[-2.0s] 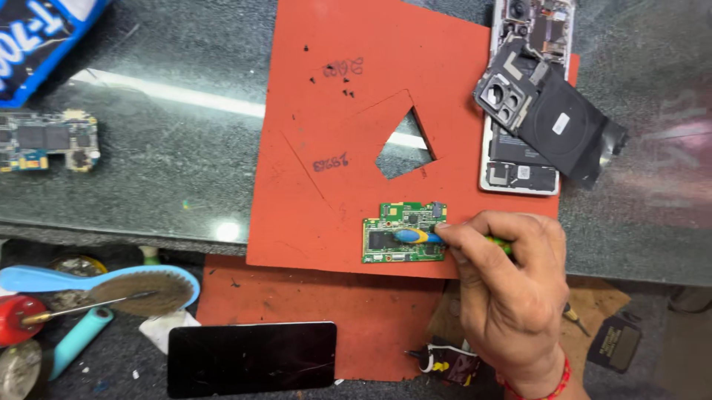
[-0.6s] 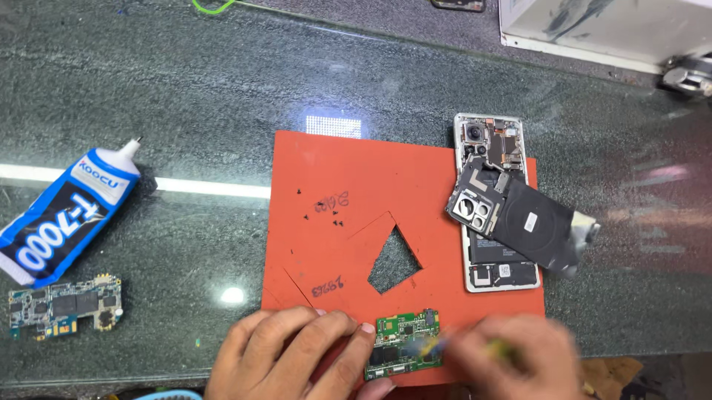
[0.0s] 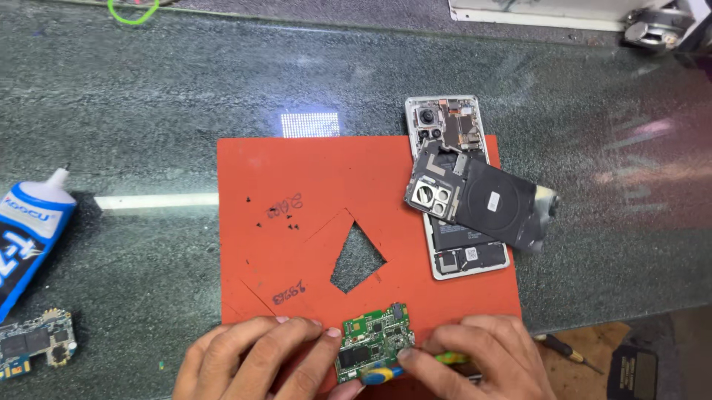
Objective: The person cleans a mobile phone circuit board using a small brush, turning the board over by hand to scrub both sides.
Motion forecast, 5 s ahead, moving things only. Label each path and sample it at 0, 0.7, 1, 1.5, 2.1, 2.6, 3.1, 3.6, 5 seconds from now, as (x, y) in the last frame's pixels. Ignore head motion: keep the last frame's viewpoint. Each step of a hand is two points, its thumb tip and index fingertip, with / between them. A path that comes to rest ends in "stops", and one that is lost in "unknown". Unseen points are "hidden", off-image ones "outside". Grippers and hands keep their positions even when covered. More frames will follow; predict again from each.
small green circuit board: (375, 343) (379, 343) (377, 344) (380, 347) (381, 345) (378, 347) (379, 347) (382, 344) (363, 330)
toothbrush with blue-yellow head and green handle: (428, 362) (447, 331) (420, 356) (445, 339) (424, 362) (432, 356) (426, 356) (441, 319) (473, 311)
left hand: (355, 383)/(330, 336) (355, 387)/(332, 335) (352, 391)/(329, 338) (355, 395)/(337, 343) (355, 390)/(337, 343) (360, 386)/(330, 338) (352, 396)/(333, 347) (352, 397)/(335, 345) (341, 375)/(317, 318)
right hand: (439, 365)/(425, 348) (453, 346)/(429, 323) (424, 370)/(400, 351) (438, 357)/(423, 326) (432, 375)/(399, 348) (427, 367)/(405, 343) (417, 373)/(397, 347) (436, 341)/(421, 312) (461, 314)/(460, 291)

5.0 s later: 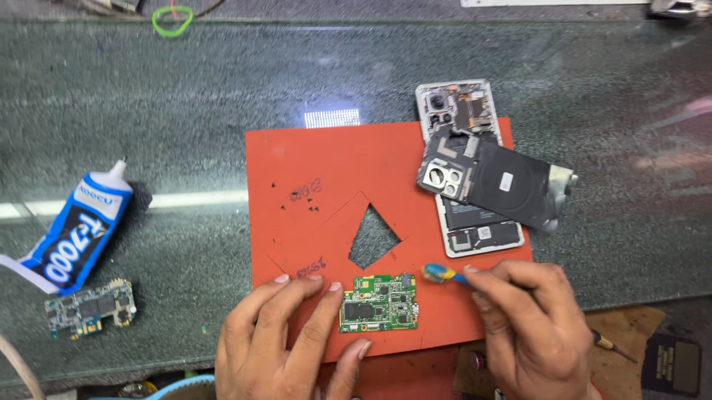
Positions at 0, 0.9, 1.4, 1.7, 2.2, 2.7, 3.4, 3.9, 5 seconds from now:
toothbrush with blue-yellow head and green handle: (487, 286) (439, 327) (456, 307) (449, 307) (452, 305) (451, 307) (442, 318) (439, 321) (454, 293)
left hand: (359, 345)/(335, 292) (355, 350)/(340, 300) (363, 342)/(361, 318) (373, 327)/(364, 313) (376, 328)/(365, 313) (376, 332)/(363, 315) (369, 338)/(357, 310) (385, 356)/(356, 322) (383, 355)/(348, 318)
right hand: (476, 290)/(473, 266) (463, 350)/(425, 325) (454, 317)/(436, 297) (451, 316)/(432, 299) (451, 315)/(435, 297) (454, 317)/(433, 297) (457, 337)/(427, 313) (441, 336)/(418, 317) (463, 311)/(436, 281)

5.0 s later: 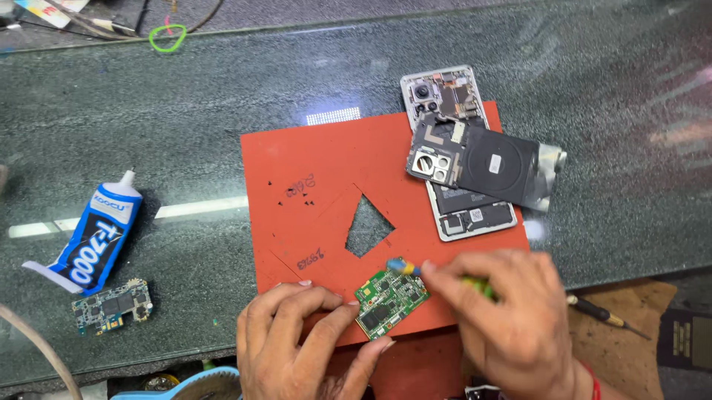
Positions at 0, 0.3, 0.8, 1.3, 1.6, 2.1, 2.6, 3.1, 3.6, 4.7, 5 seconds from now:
small green circuit board: (389, 301) (389, 304) (367, 284) (395, 308) (397, 307) (400, 306) (397, 300) (398, 303) (400, 308) (379, 305) (382, 301)
toothbrush with blue-yellow head and green handle: (452, 279) (497, 288) (478, 280) (453, 309) (432, 323) (451, 347) (438, 335) (434, 325) (482, 291) (493, 276) (453, 293)
left hand: (385, 343)/(349, 309) (382, 345)/(346, 319) (355, 338)/(354, 318) (377, 341)/(359, 312) (383, 344)/(358, 308) (386, 347)/(354, 321) (384, 347)/(356, 321) (379, 348)/(356, 310) (383, 348)/(354, 310) (388, 347)/(343, 292) (389, 346)/(350, 295)
right hand: (463, 297)/(432, 268) (488, 286)/(488, 268) (464, 290)/(463, 268) (459, 319)/(434, 306) (443, 336)/(409, 321) (454, 363)/(413, 339) (458, 359)/(418, 329) (449, 347)/(406, 322) (498, 298)/(455, 281) (480, 285)/(473, 261) (454, 310)/(426, 293)

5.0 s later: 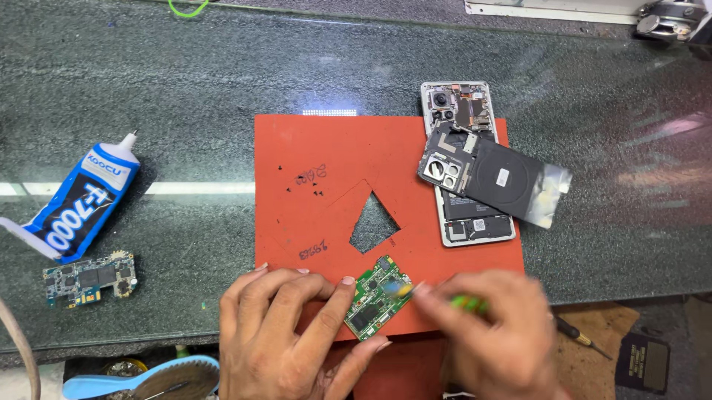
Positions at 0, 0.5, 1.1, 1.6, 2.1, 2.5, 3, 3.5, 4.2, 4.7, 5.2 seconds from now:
toothbrush with blue-yellow head and green handle: (447, 298) (444, 293) (422, 311) (420, 312) (443, 311) (469, 283) (448, 285) (453, 289) (408, 322) (413, 332) (419, 366)
left hand: (380, 345)/(346, 289) (370, 347)/(356, 290) (371, 342)/(348, 293) (372, 347)/(345, 308) (367, 344)/(340, 309) (372, 342)/(347, 302) (367, 344)/(345, 304) (362, 344)/(346, 302) (359, 353)/(343, 312) (360, 355)/(342, 312) (361, 342)/(332, 311)
right hand: (444, 314)/(422, 295) (445, 306)/(423, 290) (435, 322)/(401, 309) (431, 326)/(393, 306) (459, 328)/(421, 306) (471, 308)/(441, 284) (435, 298)/(417, 287) (456, 308)/(430, 287) (405, 332)/(384, 321) (426, 348)/(387, 328) (412, 375)/(385, 356)

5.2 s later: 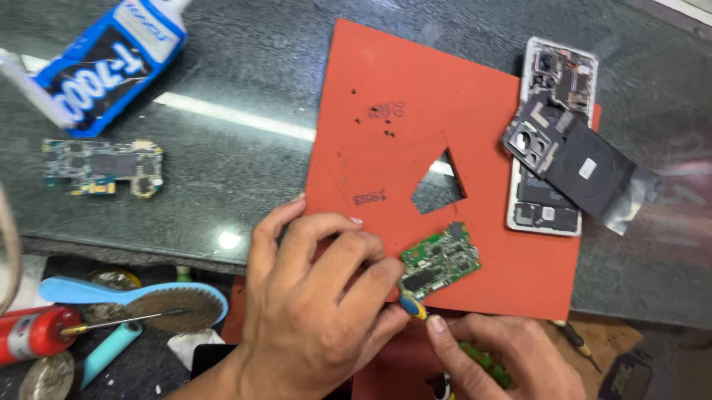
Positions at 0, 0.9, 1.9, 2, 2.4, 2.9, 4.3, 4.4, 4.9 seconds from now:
toothbrush with blue-yellow head and green handle: (457, 342) (486, 297) (457, 303) (499, 269) (465, 305) (456, 299) (510, 259) (471, 277) (518, 271)
left hand: (413, 306)/(395, 266) (413, 313)/(397, 268) (421, 315)/(389, 268) (420, 317)/(384, 272) (417, 315)/(382, 269) (416, 317)/(383, 275) (407, 312)/(392, 270) (412, 314)/(391, 266) (411, 315)/(394, 262)
right hand: (442, 348)/(427, 324) (483, 318)/(465, 283) (454, 311)/(433, 294) (499, 280)/(479, 247) (466, 313)/(438, 282) (468, 319)/(431, 288) (513, 275)/(484, 240) (477, 294)/(449, 266) (520, 284)/(493, 253)

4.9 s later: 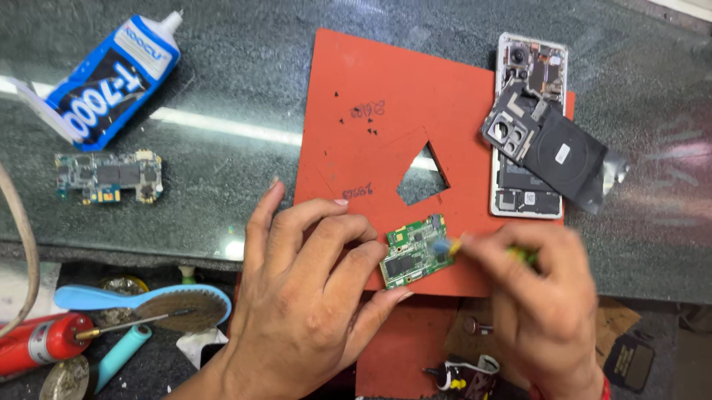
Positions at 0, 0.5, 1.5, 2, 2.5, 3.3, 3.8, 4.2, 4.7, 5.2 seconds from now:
small green circuit board: (415, 252) (411, 266) (416, 261) (419, 258) (416, 257) (417, 256) (412, 257) (409, 258) (415, 256) (416, 258)
toothbrush with blue-yellow head and green handle: (496, 252) (489, 259) (501, 264) (486, 261) (466, 256) (459, 243) (453, 255) (451, 256) (458, 269) (472, 278)
right hand: (501, 266)/(471, 237) (495, 279)/(463, 242) (502, 278)/(472, 247) (492, 274)/(461, 250) (478, 276)/(446, 247) (468, 263)/(436, 227) (460, 274)/(426, 239) (460, 278)/(423, 242) (474, 288)/(436, 259) (483, 299)/(448, 271)

